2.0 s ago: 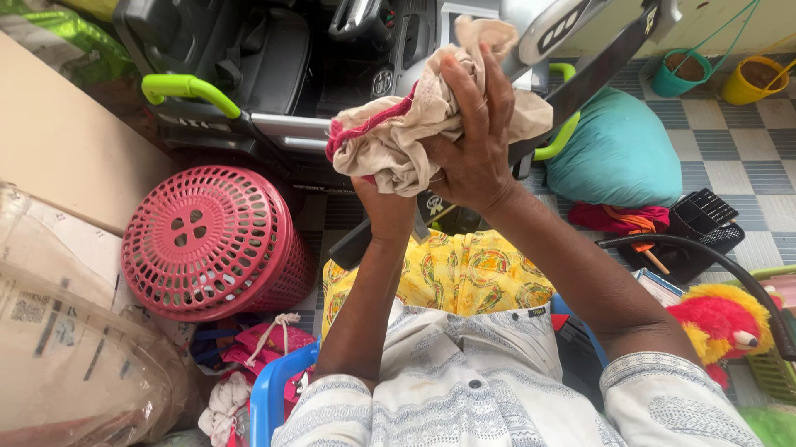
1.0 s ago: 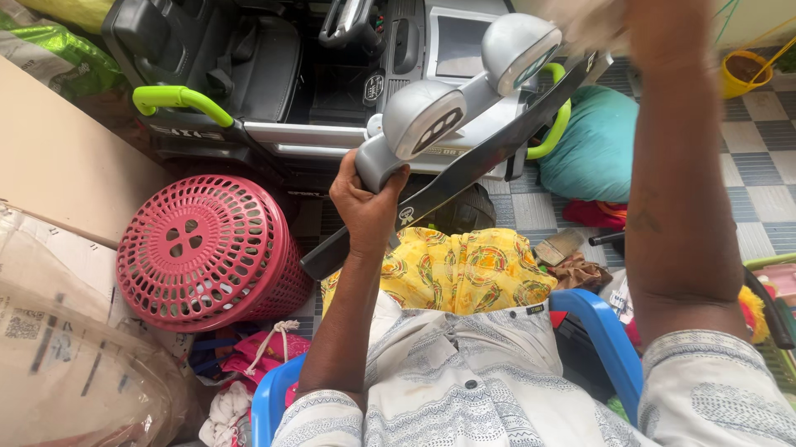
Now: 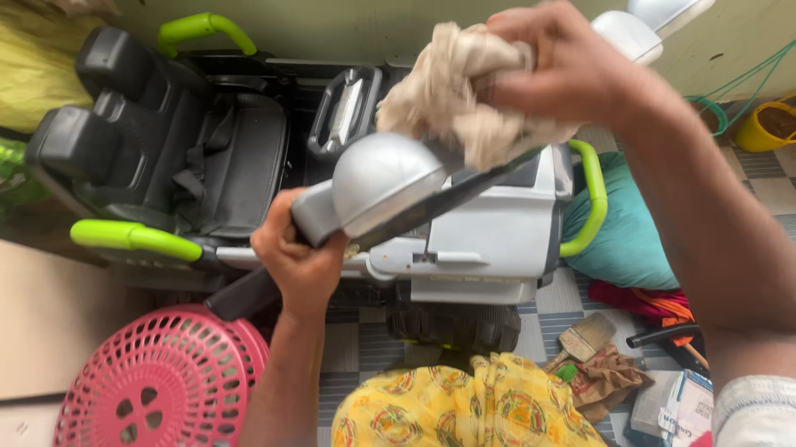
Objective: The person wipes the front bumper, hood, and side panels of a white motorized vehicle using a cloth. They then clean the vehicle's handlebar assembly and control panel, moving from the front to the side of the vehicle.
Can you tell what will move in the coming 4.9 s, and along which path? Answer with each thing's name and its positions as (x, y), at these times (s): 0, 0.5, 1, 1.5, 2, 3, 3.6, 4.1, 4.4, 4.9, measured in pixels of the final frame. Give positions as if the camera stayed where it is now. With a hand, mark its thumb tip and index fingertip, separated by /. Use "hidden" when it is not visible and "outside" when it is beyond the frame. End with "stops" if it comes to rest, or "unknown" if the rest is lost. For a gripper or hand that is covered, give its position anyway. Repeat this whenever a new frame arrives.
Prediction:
beige cloth with red trim: (458, 93) (433, 38) outside outside hidden hidden hidden outside outside outside
silver toy jeep light bar with windshield: (466, 159) (424, 118) outside hidden outside (336, 40) outside outside outside outside
left hand: (353, 223)/(323, 202) (342, 175)/(313, 157) outside outside outside outside outside outside outside outside
right hand: (484, 103)/(464, 80) (443, 79)/(457, 42) outside outside unknown

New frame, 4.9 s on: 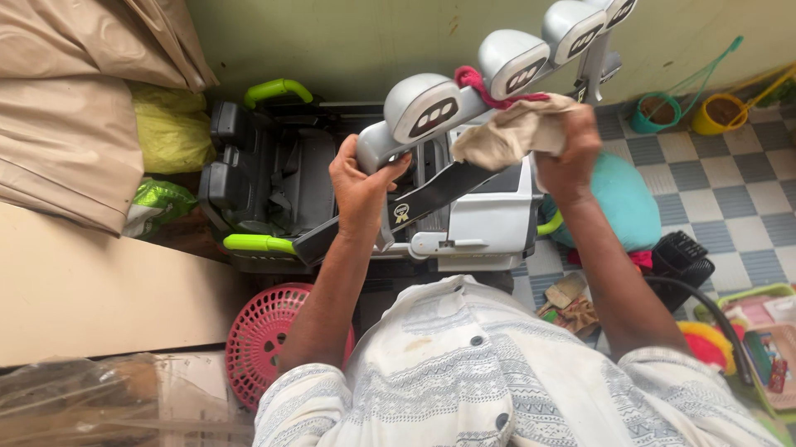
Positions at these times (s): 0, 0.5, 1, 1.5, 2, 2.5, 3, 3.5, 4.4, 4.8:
beige cloth with red trim: (516, 130) (640, 25) (488, 93) (487, 68) (499, 78) (498, 36) (488, 42) outside (524, 46) (534, 47)
silver toy jeep light bar with windshield: (479, 109) (513, 92) (572, 41) (509, 99) (569, 29) (507, 81) (508, 103) (528, 66) (535, 81) (534, 78)
left hand: (409, 154)/(386, 145) (450, 141)/(424, 135) (490, 133)/(465, 111) (489, 132)/(460, 109) (491, 123)/(466, 107) (488, 120)/(461, 114) (492, 97)/(465, 83) (466, 93)/(443, 87) (475, 113)/(455, 106) (481, 110)/(465, 99)
right hand: (522, 128)/(543, 104) (611, 42)/(636, 8) (504, 103)/(494, 73) (515, 56)/(497, 50) (501, 100)/(494, 71) (535, 43)/(520, 25) (508, 50)/(499, 20) outside (541, 44)/(533, 34) (544, 45)/(533, 25)

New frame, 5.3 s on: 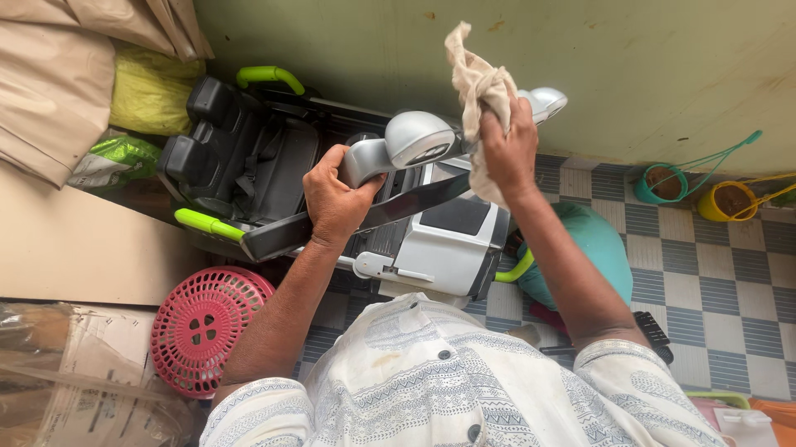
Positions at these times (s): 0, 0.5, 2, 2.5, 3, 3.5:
beige cloth with red trim: (483, 99) (467, 93) (358, 64) (345, 134) (344, 100) (365, 143)
silver toy jeep light bar with windshield: (450, 149) (462, 148) (373, 127) (327, 167) (333, 149) (328, 174)
left hand: (386, 173)/(365, 161) (394, 177)/(376, 163) (284, 149)/(274, 125) (264, 158)/(248, 141) (254, 166)/(234, 150) (270, 182)/(250, 164)
right hand: (487, 111)/(494, 88) (455, 114)/(484, 78) (363, 112)/(362, 38) (359, 178)/(333, 133) (351, 151)/(339, 79) (374, 180)/(344, 136)

